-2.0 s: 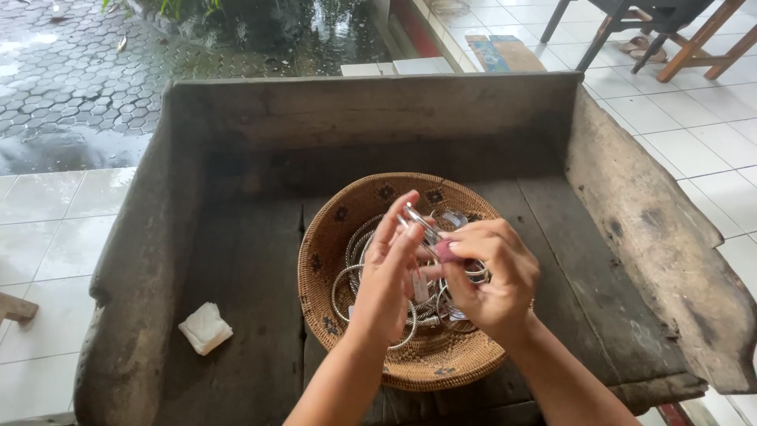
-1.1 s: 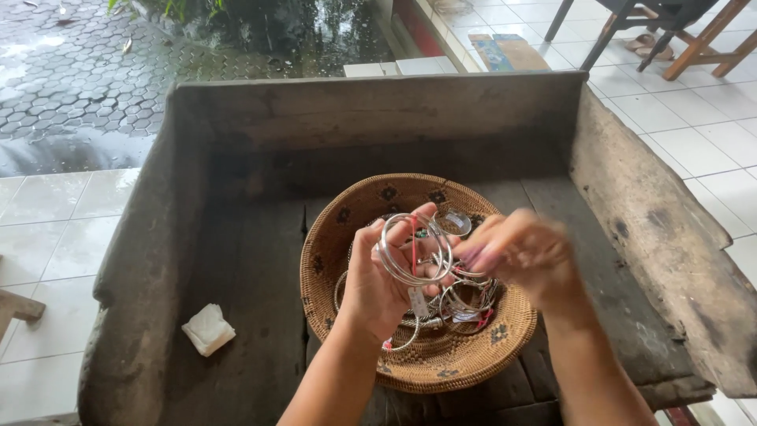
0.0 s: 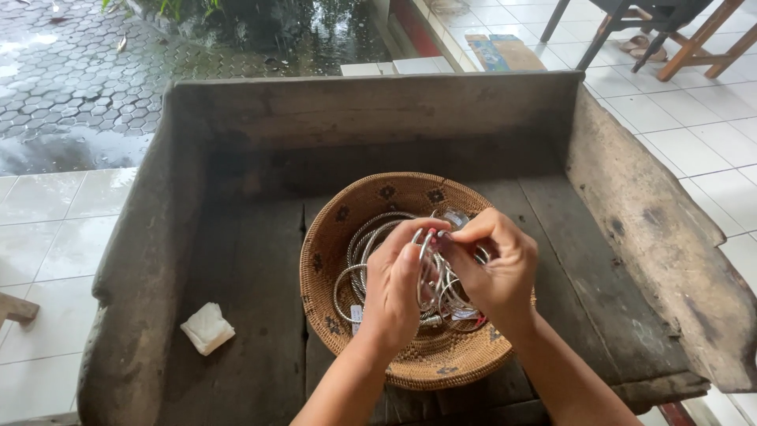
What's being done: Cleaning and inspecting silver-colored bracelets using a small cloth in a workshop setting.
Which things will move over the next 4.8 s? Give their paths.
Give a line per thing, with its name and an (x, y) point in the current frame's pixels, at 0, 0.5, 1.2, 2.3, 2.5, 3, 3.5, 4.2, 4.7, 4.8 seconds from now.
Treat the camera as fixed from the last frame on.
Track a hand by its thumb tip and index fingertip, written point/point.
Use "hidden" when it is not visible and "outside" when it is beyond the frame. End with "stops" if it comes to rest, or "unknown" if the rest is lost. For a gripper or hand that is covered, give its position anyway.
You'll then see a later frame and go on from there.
bunch of silver bangles: (426, 260) (421, 282) (424, 255) (415, 265) (424, 279) (438, 264) (435, 254) (389, 245) (411, 258) (413, 260)
small maroon cloth: (439, 239) (437, 243) (435, 249) (426, 260) (431, 257) (447, 249) (438, 248) (423, 274) (462, 222) (462, 218)
left hand: (413, 242)/(450, 222) (417, 296)/(435, 240) (408, 248)/(444, 237) (408, 270)/(430, 233) (422, 300)/(431, 241) (412, 249)/(453, 213) (428, 259)/(448, 236) (355, 247)/(396, 212) (381, 223)/(439, 221) (379, 227)/(436, 219)
right hand: (436, 236)/(452, 240) (414, 274)/(441, 276) (441, 250)/(454, 258) (425, 260)/(441, 263) (417, 279)/(428, 275) (455, 250)/(463, 254) (441, 253)/(457, 254) (422, 265)/(428, 271) (469, 222)/(463, 212) (472, 211)/(467, 205)

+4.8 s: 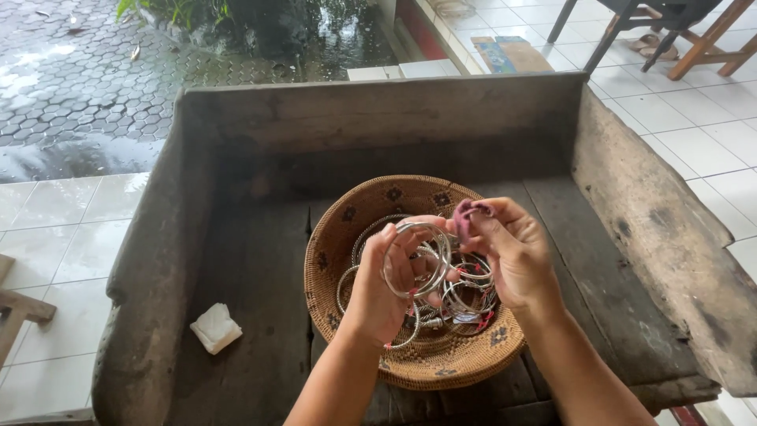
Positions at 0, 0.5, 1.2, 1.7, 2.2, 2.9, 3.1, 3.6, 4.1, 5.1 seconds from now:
bunch of silver bangles: (418, 260) (414, 261) (407, 253) (418, 261) (430, 262) (453, 259) (449, 259) (426, 229) (422, 225) (437, 237)
small maroon cloth: (467, 219) (476, 214) (457, 215) (426, 223) (434, 233) (453, 226) (460, 230) (429, 259) (425, 255) (465, 238)
left hand: (384, 228)/(441, 220) (384, 227)/(447, 218) (374, 218)/(440, 213) (396, 218)/(440, 238) (423, 225)/(460, 239) (478, 308)/(450, 248) (473, 282)/(456, 251) (406, 222)/(416, 193) (412, 228)/(406, 189) (383, 221)/(385, 177)
right hand: (477, 212)/(472, 206) (487, 207)/(493, 209) (479, 208)/(474, 211) (429, 253)/(445, 257) (431, 245)/(435, 231) (453, 231)/(456, 230) (451, 253)/(452, 239) (430, 267)/(434, 261) (419, 264)/(418, 260) (480, 239)/(463, 239)

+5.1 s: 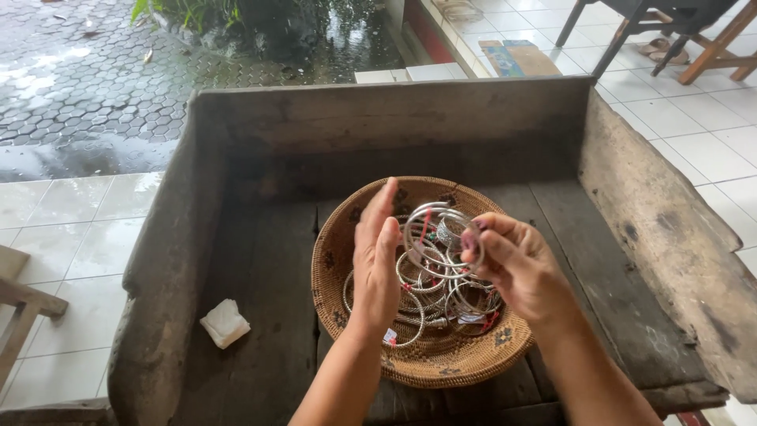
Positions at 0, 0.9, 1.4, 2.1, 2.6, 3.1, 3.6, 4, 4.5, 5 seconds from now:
bunch of silver bangles: (442, 239) (436, 241) (436, 238) (449, 244) (430, 236) (420, 235) (408, 250) (426, 238) (425, 232) (425, 230)
small maroon cloth: (471, 240) (462, 249) (450, 255) (467, 245) (445, 248) (432, 258) (419, 268) (439, 242) (446, 233) (448, 238)
left hand: (390, 222)/(392, 179) (406, 227)/(407, 188) (464, 274)/(427, 193) (436, 265)/(472, 218) (459, 274)/(420, 197) (440, 249)/(400, 184) (385, 225)/(419, 210) (438, 245)/(435, 213) (443, 245)/(421, 188) (453, 265)/(407, 188)
right hand: (486, 241)/(469, 241) (463, 263)/(459, 256) (454, 262)/(451, 259) (470, 251)/(457, 255) (449, 242)/(434, 253) (440, 255)/(439, 261) (418, 279)/(422, 275) (437, 251)/(437, 259) (450, 246)/(441, 262) (449, 241)/(436, 255)

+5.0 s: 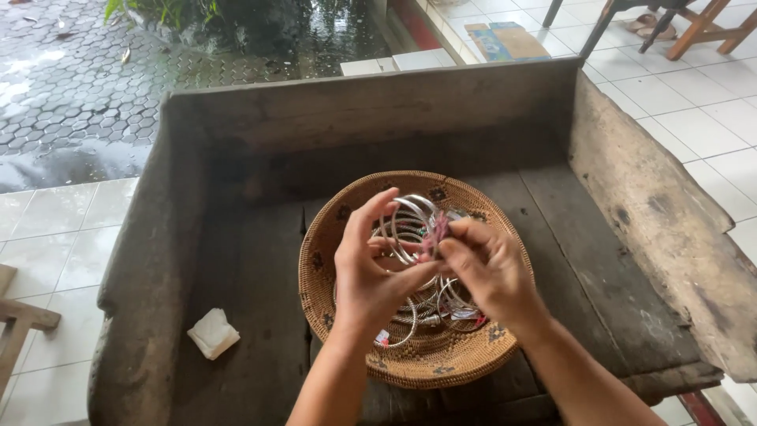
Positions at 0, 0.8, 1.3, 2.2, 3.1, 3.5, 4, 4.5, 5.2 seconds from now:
bunch of silver bangles: (412, 230) (417, 238) (426, 245) (440, 223) (441, 237) (425, 229) (423, 233) (427, 221) (424, 233)
small maroon cloth: (435, 237) (437, 234) (442, 235) (466, 218) (458, 227) (440, 245) (438, 248) (444, 242) (434, 268)
left hand: (442, 264)/(391, 187) (447, 273)/(398, 191) (453, 281)/(418, 204) (483, 293)/(469, 227) (453, 271)/(455, 202) (448, 266)/(419, 185) (455, 267)/(415, 186) (423, 251)/(384, 177) (423, 251)/(417, 192)
right hand: (437, 240)/(424, 254) (442, 225)/(430, 251) (449, 216)/(435, 245) (482, 206)/(466, 209) (454, 236)/(441, 250) (449, 251)/(432, 249) (450, 253)/(438, 260) (451, 251)/(441, 248) (434, 272)/(431, 273)

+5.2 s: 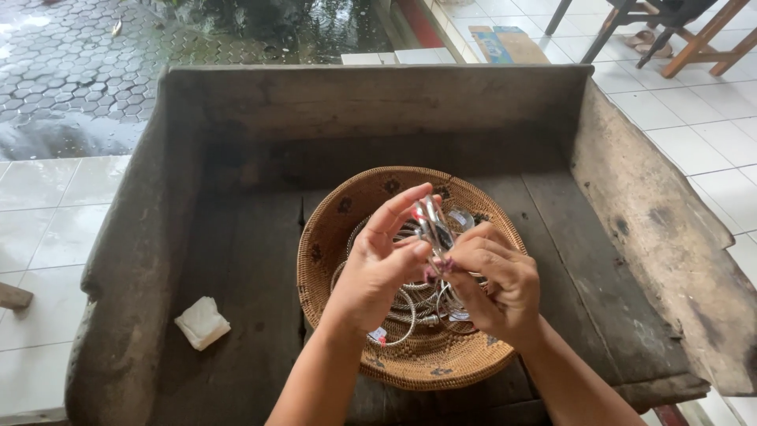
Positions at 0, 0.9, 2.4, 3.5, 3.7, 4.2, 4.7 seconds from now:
bunch of silver bangles: (433, 231) (417, 244) (427, 237) (429, 232) (427, 236) (426, 236) (429, 242)
small maroon cloth: (441, 267) (425, 273) (448, 233) (456, 233) (448, 239) (446, 238) (449, 229)
left hand: (432, 250)/(427, 188) (397, 220)/(414, 200) (447, 264)/(423, 190) (454, 260)/(412, 191) (461, 273)/(423, 195) (454, 265)/(414, 195) (447, 261)/(428, 198)
right hand: (442, 272)/(438, 272) (428, 283)/(420, 282) (449, 241)/(440, 257) (461, 239)/(460, 230) (453, 240)/(458, 236) (451, 244)/(456, 241) (455, 235)/(460, 233)

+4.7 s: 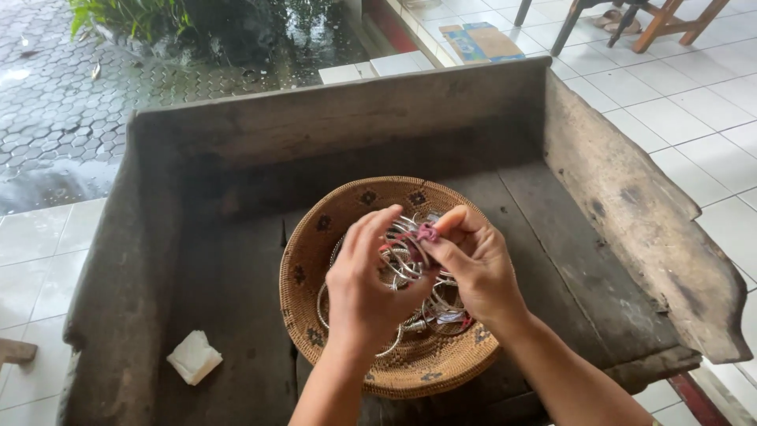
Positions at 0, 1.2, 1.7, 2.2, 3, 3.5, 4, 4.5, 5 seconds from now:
bunch of silver bangles: (405, 251) (399, 238) (398, 241) (402, 247) (400, 245) (389, 230) (396, 242) stops
small maroon cloth: (422, 235) (420, 242) (421, 238) (421, 234) (419, 241) (430, 238) (424, 225) (416, 247) (406, 257)
left hand: (424, 268)/(397, 209) (420, 263)/(381, 208) (431, 272)/(380, 208) (433, 272)/(388, 209) (428, 274)/(390, 216) (414, 259)/(374, 203) (424, 266)/(382, 199) (418, 268)/(404, 212) (419, 271)/(378, 214)
right hand: (429, 241)/(434, 239) (423, 247)/(425, 245) (426, 241)/(429, 236) (429, 244)/(430, 238) (427, 247)/(433, 242) (437, 229)/(441, 224) (443, 229)/(444, 221) (428, 239)/(426, 222) (421, 262)/(423, 251)

